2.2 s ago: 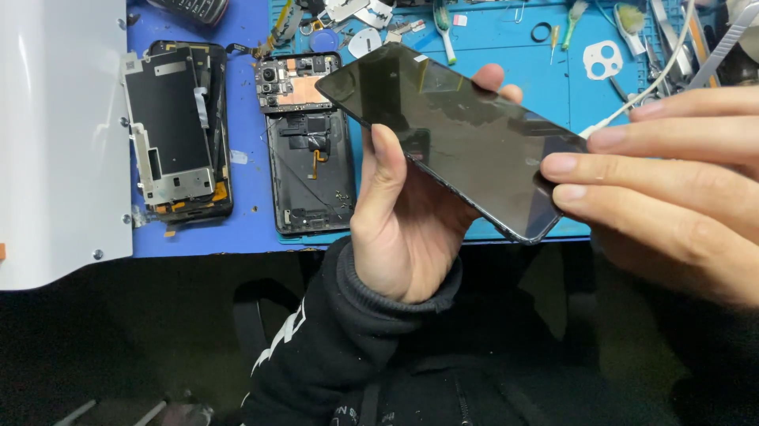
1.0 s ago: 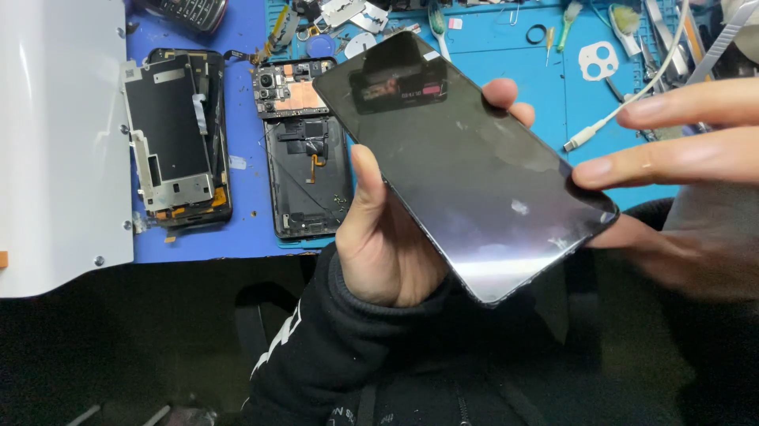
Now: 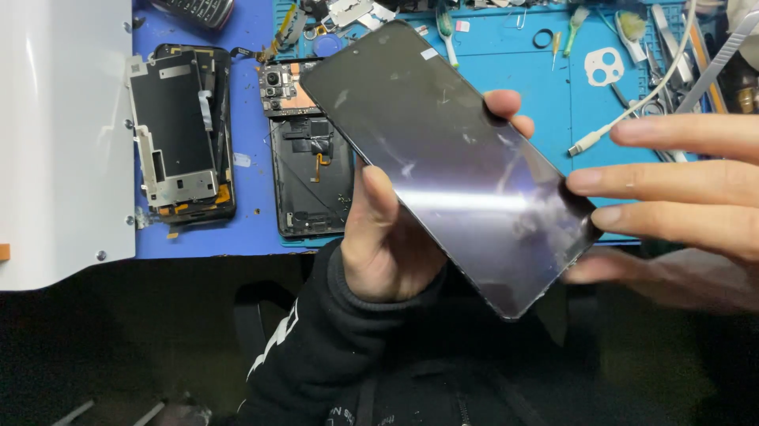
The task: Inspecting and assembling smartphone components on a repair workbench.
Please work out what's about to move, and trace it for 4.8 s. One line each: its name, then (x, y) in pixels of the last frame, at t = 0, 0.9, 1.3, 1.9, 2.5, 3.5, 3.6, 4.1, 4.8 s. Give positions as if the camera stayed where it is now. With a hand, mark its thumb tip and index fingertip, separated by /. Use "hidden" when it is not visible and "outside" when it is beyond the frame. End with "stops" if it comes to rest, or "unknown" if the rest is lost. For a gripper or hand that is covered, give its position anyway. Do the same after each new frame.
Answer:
phone screen assembly with battery: (451, 166) (439, 151) (435, 145) (430, 116) (416, 106) (403, 121) (420, 133) (438, 121) (451, 163)
left hand: (365, 171)/(457, 111) (482, 235)/(374, 93) (492, 242)/(367, 95) (514, 204)/(360, 67) (500, 186)/(361, 84) (483, 234)/(334, 78) (471, 205)/(336, 70) (495, 227)/(395, 68) (493, 277)/(390, 117)
right hand: (602, 253)/(618, 212) (511, 336)/(468, 204) (535, 306)/(467, 200) (493, 252)/(461, 148) (458, 193)/(454, 151) (435, 268)/(449, 171) (452, 275)/(518, 114) (489, 352)/(450, 157) (547, 279)/(462, 203)

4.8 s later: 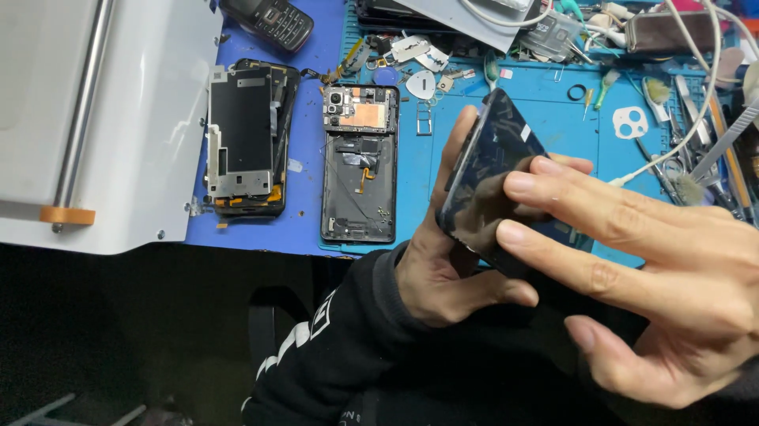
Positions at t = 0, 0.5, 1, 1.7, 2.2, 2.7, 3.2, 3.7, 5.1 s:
phone screen assembly with battery: (510, 189) (535, 221) (526, 177) (558, 121) (622, 137) (597, 179) (574, 172) (533, 160) (594, 133)
left hand: (531, 298)/(459, 143) (526, 316)/(498, 130) (532, 302)/(492, 105) (530, 232)/(413, 58) (515, 208)/(505, 188) (489, 223)/(450, 103) (480, 159)/(481, 136) (465, 99)/(457, 104) (472, 220)/(458, 173)
right hand: (585, 303)/(523, 223) (566, 357)/(554, 274) (578, 318)/(542, 236) (573, 181)/(587, 128) (600, 196)/(643, 140) (623, 206)/(670, 166) (606, 207)/(641, 159) (578, 199)/(590, 147) (629, 148)/(637, 94)

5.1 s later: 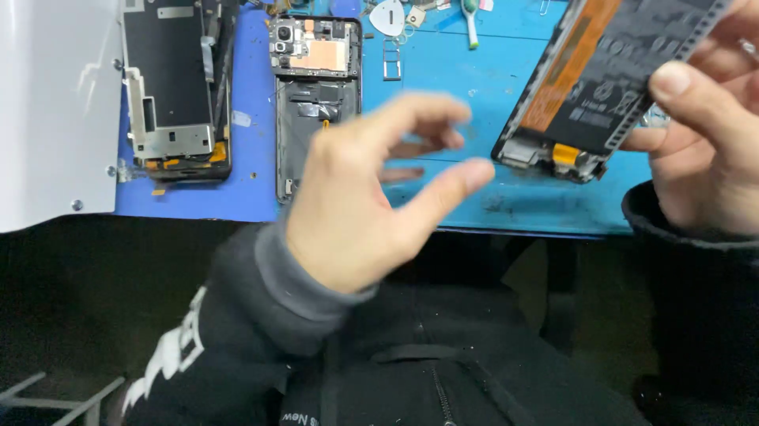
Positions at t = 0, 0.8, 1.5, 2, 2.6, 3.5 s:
phone screen assembly with battery: (617, 65) (624, 67) (605, 56) (602, 49) (633, 66) (638, 101)
left hand: (478, 163)/(463, 106) (492, 140)/(498, 125) (539, 162)/(541, 156) (548, 172)/(546, 169) (475, 142)/(473, 91) (502, 98)/(497, 75)
right hand: (658, 82)/(674, 15) (678, 86)/(710, 24) (665, 75)/(698, 25) (658, 73)/(691, 32) (682, 87)/(711, 14) (670, 141)/(687, 84)

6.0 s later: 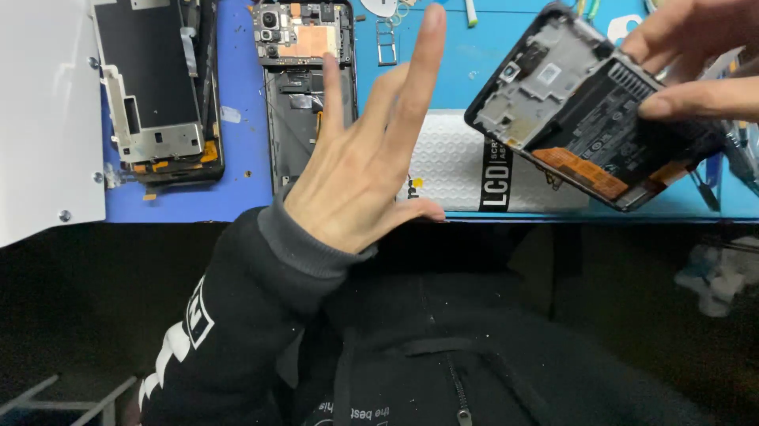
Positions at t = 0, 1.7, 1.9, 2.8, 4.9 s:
phone screen assembly with battery: (599, 118) hidden (598, 156) (535, 174) (517, 175)
left hand: (442, 228)/(426, 52) (469, 233)/(435, 96) (476, 250)/(440, 96) (502, 242)/(505, 91) (504, 148)/(506, 145)

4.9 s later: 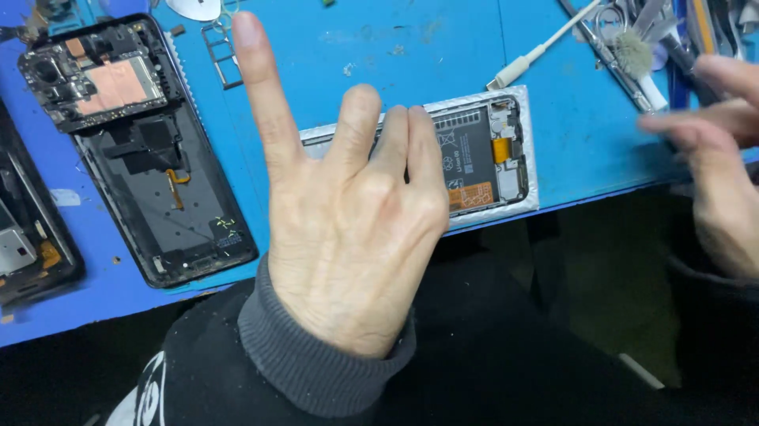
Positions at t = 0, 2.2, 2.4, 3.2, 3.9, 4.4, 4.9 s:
phone screen assembly with battery: (415, 169) (398, 172) stops
left hand: (376, 153)/(380, 147) outside/(376, 106) outside/(409, 170) (433, 318)/(425, 292) unknown

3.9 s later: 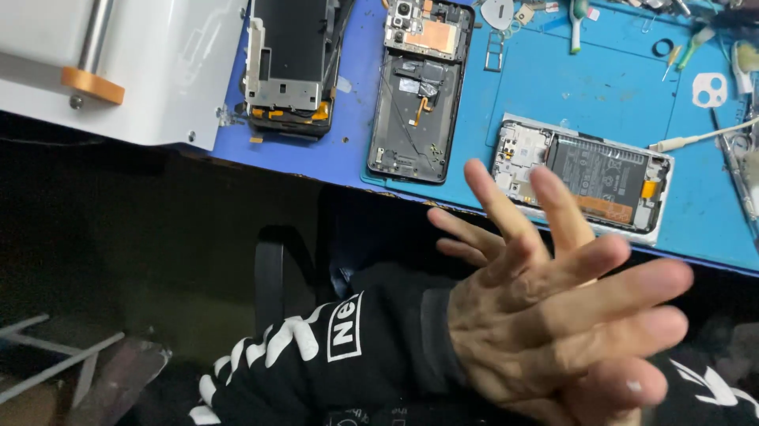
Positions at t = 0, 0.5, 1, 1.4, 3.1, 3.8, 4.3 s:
motherboard with cameras and copper shield: (427, 30) (427, 30) (427, 30) (445, 27) (652, 34) (422, 47) (444, 55)
small charging port board: hidden hidden hidden hidden hidden (416, 59) (619, 158)
left hand: (593, 414)/outside (497, 247)/(469, 230) (401, 270)/(394, 247) (391, 244)/(378, 229) outside (393, 78)/(395, 74) (597, 170)/(598, 160)
right hand: (687, 275)/(574, 235) (667, 424)/(649, 398) (467, 65)/outside (442, 51)/outside (636, 87)/outside (456, 70)/(433, 21) (641, 170)/(633, 137)

